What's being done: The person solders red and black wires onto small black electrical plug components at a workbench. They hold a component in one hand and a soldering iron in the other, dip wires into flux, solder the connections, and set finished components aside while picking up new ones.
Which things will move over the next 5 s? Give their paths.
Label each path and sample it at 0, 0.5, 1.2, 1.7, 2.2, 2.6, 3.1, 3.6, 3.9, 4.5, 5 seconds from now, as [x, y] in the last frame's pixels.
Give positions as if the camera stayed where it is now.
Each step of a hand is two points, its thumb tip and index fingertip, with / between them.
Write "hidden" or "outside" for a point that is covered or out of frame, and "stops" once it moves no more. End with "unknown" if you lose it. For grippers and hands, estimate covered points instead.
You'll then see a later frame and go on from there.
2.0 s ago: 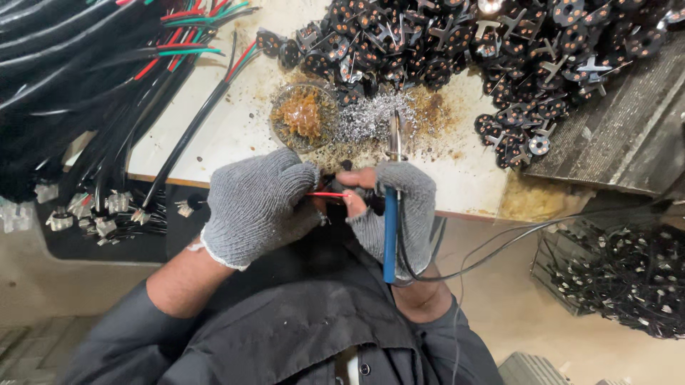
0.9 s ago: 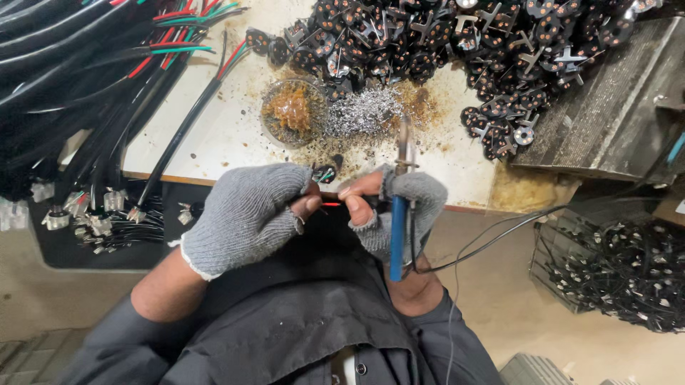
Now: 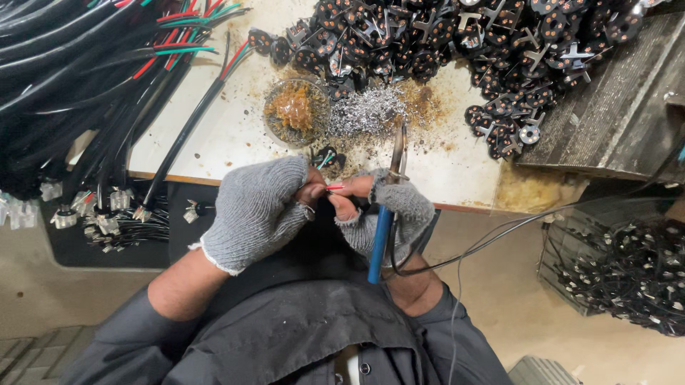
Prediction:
blue-handled soldering iron: [387, 203] [393, 205] [393, 203] [403, 213] [406, 192] [403, 193] [401, 190] [404, 216] [372, 215] [372, 204] [370, 203]
black cable with red, green and black wires: [308, 189] [307, 196] [308, 198] [288, 198] [234, 147] [233, 146] [233, 143] [300, 228] [301, 230] [299, 195] [302, 193]
round black plug component: [326, 158] [329, 166] [327, 166] [291, 157] [245, 92] [241, 91] [240, 89] [345, 207] [334, 205] [322, 186] [323, 182]
left hand: [319, 189]/[315, 188] [323, 206]/[317, 195] [321, 211]/[312, 200] [310, 191]/[292, 200] [273, 143]/[256, 144] [274, 141]/[252, 141] [273, 140]/[249, 139] [330, 254]/[315, 247] [317, 256]/[303, 240] [310, 205]/[301, 191] [310, 206]/[300, 193]
right hand: [330, 197]/[339, 189] [340, 194]/[346, 196] [343, 206]/[389, 189] [350, 201]/[398, 190] [355, 176]/[402, 169] [354, 180]/[396, 170] [351, 179]/[394, 173] [339, 213]/[354, 191] [330, 202]/[330, 183] [318, 204]/[338, 183] [324, 200]/[335, 178]

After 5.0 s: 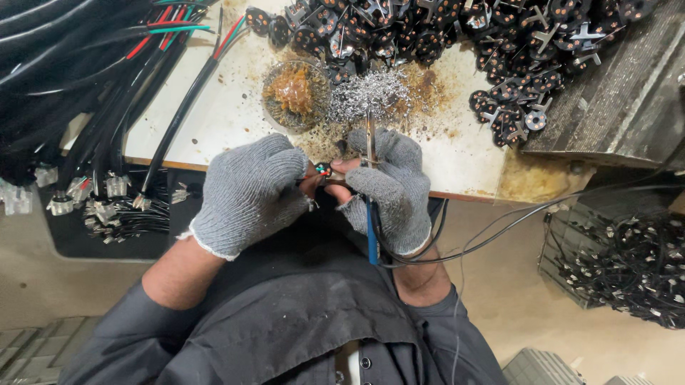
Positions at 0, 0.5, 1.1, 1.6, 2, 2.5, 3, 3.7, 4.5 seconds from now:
blue-handled soldering iron: [371, 191] [370, 192] [377, 228] [374, 230] [373, 228] [382, 232] [376, 233] [378, 232] [413, 200]
left hand: [311, 195]/[300, 181] [317, 179]/[302, 177] [319, 184]/[301, 180] [320, 182]/[301, 178] [321, 186]/[312, 172] [320, 185]/[305, 175] [322, 186]/[304, 179] [321, 186]/[305, 175] [321, 190]/[301, 181]
right hand: [324, 188]/[336, 166] [325, 184]/[336, 164] [356, 216]/[355, 204] [350, 216]/[348, 209] [352, 220]/[351, 209] [360, 221]/[359, 206] [352, 227]/[352, 213] [354, 229]/[356, 212] [375, 205]/[374, 191]

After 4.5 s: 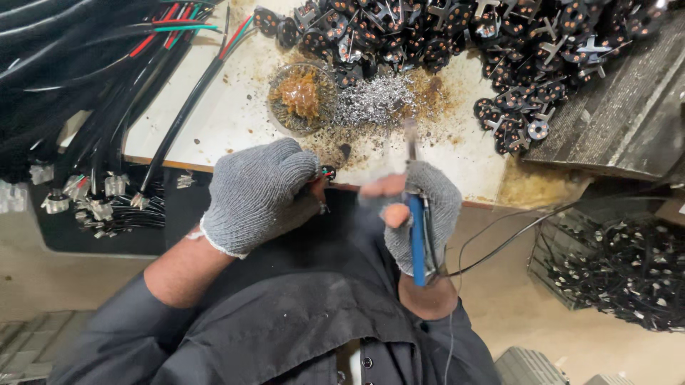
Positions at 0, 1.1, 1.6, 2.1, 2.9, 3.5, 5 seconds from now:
blue-handled soldering iron: [415, 205] [392, 203] [392, 202] [379, 193] [394, 179] [373, 186] [393, 192]
left hand: [322, 193]/[303, 183] [322, 195]/[309, 180] [320, 193]/[307, 179] [318, 182]/[302, 178] [317, 64]/[299, 35] outside [332, 198]/[330, 166]
right hand: [378, 210]/[376, 195] [345, 197]/[376, 189] [343, 182]/[344, 174] [340, 180]/[339, 170] [352, 167]/[394, 146] [342, 184]/[338, 173] [343, 181]/[384, 165]

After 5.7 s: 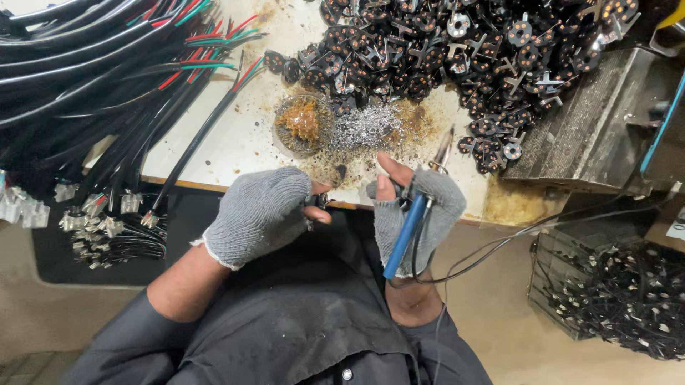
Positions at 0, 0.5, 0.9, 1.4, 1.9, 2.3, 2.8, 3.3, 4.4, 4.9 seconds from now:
blue-handled soldering iron: [418, 204] [390, 210] [389, 211] [395, 220] [384, 200] [369, 237] [368, 238] [370, 237] [360, 241] [376, 243]
black cable with red, green and black wires: [306, 201] [309, 202] [313, 207] [314, 201] [311, 193] [304, 186] [306, 188] [308, 190] [308, 200] [297, 194]
round black plug component: [321, 200] [326, 201] [329, 208] [331, 204] [331, 191] stops
left hand: [324, 220]/[321, 189] [320, 220]/[326, 192] [324, 221]/[331, 201] [320, 205]/[320, 193] [326, 200]/[324, 196] [323, 194]/[318, 176] [324, 192]/[320, 179] [321, 194]/[321, 181] [326, 193]/[325, 183] [321, 192]/[313, 184]
right hand: [378, 182]/[419, 179] [337, 207]/[375, 187] [340, 218]/[385, 191] [349, 224]/[356, 211] [348, 180]/[371, 168] [345, 238]/[349, 232] [343, 242]/[345, 235] [346, 242]/[347, 243] [353, 236]/[332, 242] [348, 241]/[358, 231]

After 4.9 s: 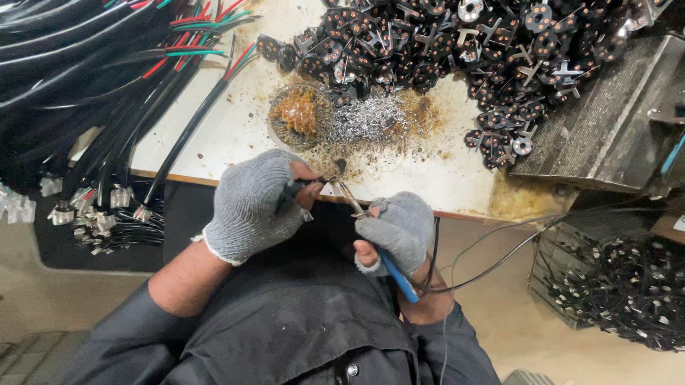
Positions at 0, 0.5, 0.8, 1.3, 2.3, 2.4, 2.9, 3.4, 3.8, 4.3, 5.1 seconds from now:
blue-handled soldering iron: [376, 240] [385, 238] [409, 225] [372, 199] [370, 192] [364, 188] [391, 211] [396, 229] [393, 224] [400, 227] [407, 216]
black cable with red, green and black wires: [294, 189] [299, 189] [286, 205] [224, 252] hidden hidden hidden hidden hidden hidden hidden
black cable with red, green and black wires: [192, 125] [192, 125] [192, 125] [192, 125] [194, 121] [185, 131] [241, 221] [300, 239] [303, 232] [291, 219] [253, 190]
left hand: [319, 187]/[311, 179] [322, 187]/[314, 179] [311, 213]/[318, 195] [251, 271]/[231, 267] [221, 131]/[204, 132] [206, 124]/[186, 113] [264, 229]/[253, 214] [319, 262]/[328, 212] [315, 241]/[325, 229] [318, 230]/[311, 218] [294, 180]/[275, 186]
right hand: [347, 237]/[357, 228] [361, 238]/[369, 225] [379, 235]/[379, 207] [342, 180]/[341, 167] [322, 183]/[346, 178] [317, 178]/[345, 172] [330, 221]/[390, 179] [339, 225]/[343, 219] [348, 220]/[387, 187] [340, 224]/[393, 196] [352, 193]/[406, 181]

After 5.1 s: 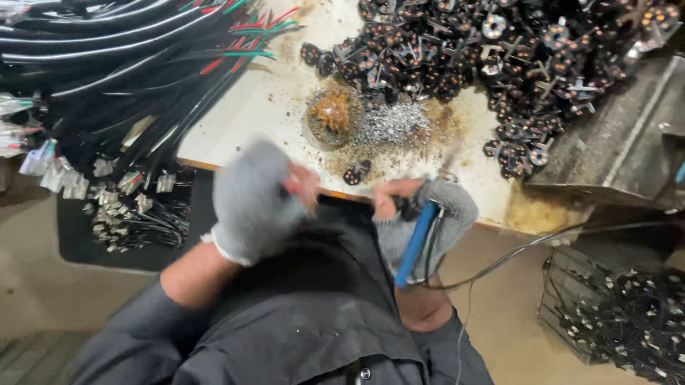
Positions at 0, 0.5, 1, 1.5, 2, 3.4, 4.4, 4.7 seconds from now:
blue-handled soldering iron: [427, 216] [396, 197] [387, 200] [408, 214] [400, 228] [384, 237] [386, 239] [397, 235]
black cable with red, green and black wires: [280, 186] [274, 131] [263, 156] [311, 192] [316, 188] [325, 189] stops
left hand: [321, 177]/[304, 180] [305, 136]/[292, 133] [302, 151]/[289, 151] [332, 203]/[330, 187] [332, 200]/[328, 183] [339, 199]/[323, 182] stops
right hand: [375, 192]/[428, 182] [347, 191]/[377, 184] [344, 190]/[361, 179] [382, 227]/[390, 192] [373, 232]/[381, 206] [362, 230]/[364, 218] [363, 232]/[364, 219] [374, 230]/[381, 215]

